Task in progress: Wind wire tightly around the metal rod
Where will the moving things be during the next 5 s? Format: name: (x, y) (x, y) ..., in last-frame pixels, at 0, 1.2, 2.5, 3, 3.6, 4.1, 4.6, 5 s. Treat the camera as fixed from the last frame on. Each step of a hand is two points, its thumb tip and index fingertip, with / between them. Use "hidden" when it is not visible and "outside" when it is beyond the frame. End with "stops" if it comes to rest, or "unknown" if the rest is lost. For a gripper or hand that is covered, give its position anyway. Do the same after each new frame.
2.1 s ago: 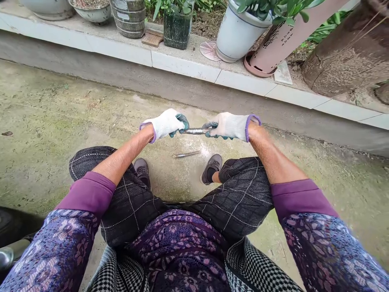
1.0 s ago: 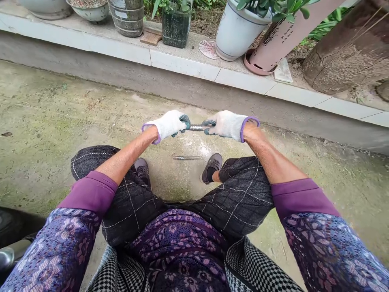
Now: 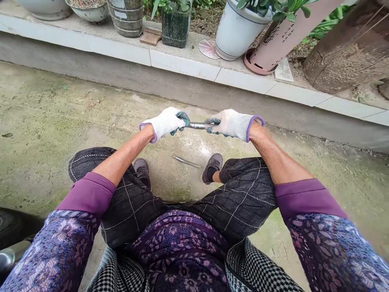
wire-wrapped metal rod: (204, 126) (208, 122) (204, 142) (209, 109) (209, 121) (209, 124) (208, 122) (211, 113)
left hand: (187, 127)/(190, 126) (189, 125)/(192, 126) (187, 130)/(191, 131) (188, 125)/(194, 123) (191, 124)/(194, 124) (188, 122)/(193, 122) (191, 126)/(193, 127) (190, 120)/(195, 120)
right hand: (208, 134)/(204, 130) (210, 129)/(207, 125) (210, 149)/(206, 146) (211, 119)/(209, 116) (212, 129)/(209, 124) (213, 132)/(208, 129) (210, 133)/(207, 128) (211, 122)/(209, 118)

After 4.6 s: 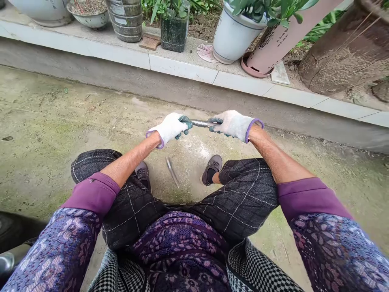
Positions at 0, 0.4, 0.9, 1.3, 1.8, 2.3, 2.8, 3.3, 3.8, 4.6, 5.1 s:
wire-wrapped metal rod: (207, 124) (209, 115) (204, 135) (212, 107) (204, 137) (207, 115) (205, 136) (210, 116) (205, 133) (209, 118) (209, 119)
left hand: (189, 128)/(192, 129) (188, 122)/(194, 123) (188, 132)/(192, 132) (188, 122)/(194, 120) (187, 128)/(193, 128) (189, 123)/(194, 122) (188, 133)/(192, 133) (191, 128)/(193, 127) stops
right hand: (209, 135)/(205, 131) (209, 124)/(207, 121) (211, 141)/(208, 138) (212, 117)/(213, 114) (213, 144)/(207, 141) (210, 124)/(208, 120) (213, 144)/(207, 140) (213, 127)/(211, 122) (211, 142)/(206, 138) (212, 127)/(208, 121) (211, 130)/(207, 125)

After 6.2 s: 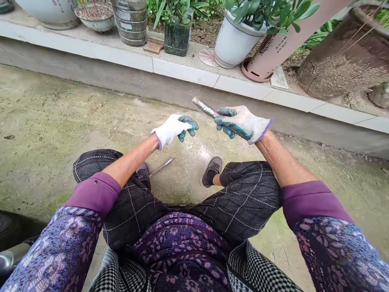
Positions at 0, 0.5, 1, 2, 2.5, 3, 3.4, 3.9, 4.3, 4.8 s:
wire-wrapped metal rod: (213, 114) (210, 132) (209, 132) (212, 122) (214, 106) (212, 110) (210, 113) (209, 131) (208, 135) (211, 124)
left hand: (193, 128)/(197, 128) (191, 132)/(195, 133) (194, 136)/(194, 137) (199, 122)/(205, 113) (198, 118)/(201, 118) (195, 134)/(198, 136) (198, 122)/(203, 123) (192, 129)/(198, 130) (196, 136)/(198, 139) (195, 130)/(199, 131)
right hand: (212, 121)/(213, 120) (215, 141)/(208, 137) unknown

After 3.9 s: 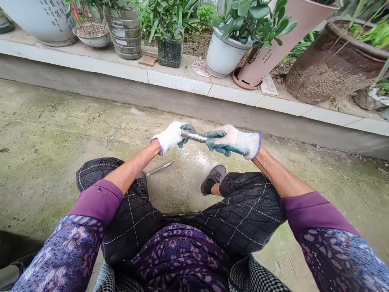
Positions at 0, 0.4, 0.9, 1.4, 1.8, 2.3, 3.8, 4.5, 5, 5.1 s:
wire-wrapped metal rod: (204, 139) (204, 143) (206, 132) (202, 141) (207, 124) (200, 148) (203, 132) (201, 129) (205, 128) (203, 124)
left hand: (188, 137)/(193, 139) (191, 144)/(194, 147) (190, 138)/(194, 139) (191, 143)/(193, 144) (191, 138)/(195, 139) (188, 138)/(191, 138) (191, 136)/(192, 137) (184, 131)/(187, 132) (191, 134)/(195, 136) (190, 134)/(195, 134)
right hand: (205, 146)/(200, 142) (209, 147)/(207, 148) (206, 137)/(203, 136) unknown

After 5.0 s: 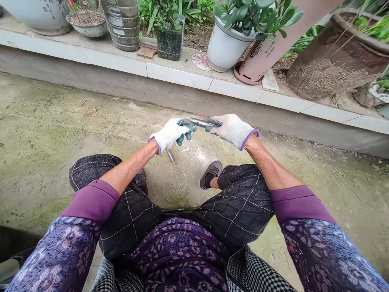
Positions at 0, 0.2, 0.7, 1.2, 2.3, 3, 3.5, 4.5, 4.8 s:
wire-wrapped metal rod: (205, 124) (203, 120) (204, 121) (204, 133) (201, 137) (205, 127) (204, 128) (199, 143) (203, 123)
left hand: (191, 130)/(195, 131) (190, 130)/(195, 130) (185, 130)/(190, 131) (190, 135)/(192, 137) (187, 137)/(190, 138) (186, 130)/(192, 130) (190, 133)/(192, 134) (186, 133)/(189, 135) (190, 129)/(194, 130)
right hand: (209, 131)/(206, 130) (207, 127)/(206, 126) (203, 130)/(202, 128) (207, 139)/(205, 138) (205, 141)/(204, 141) (204, 135)/(202, 132) (207, 135)/(205, 133) (207, 146)/(205, 146) (206, 130)/(205, 129)

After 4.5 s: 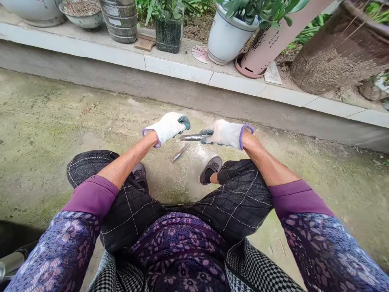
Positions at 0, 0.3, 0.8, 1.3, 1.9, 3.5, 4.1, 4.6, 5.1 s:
wire-wrapped metal rod: (198, 138) (203, 118) (207, 112) (200, 134) (203, 124) (200, 131) (202, 126) (198, 130) (204, 118)
right hand: (206, 142)/(204, 141) (205, 125)/(205, 124) (205, 124)/(204, 122) (206, 135)/(206, 135) (202, 131)/(200, 129) unknown

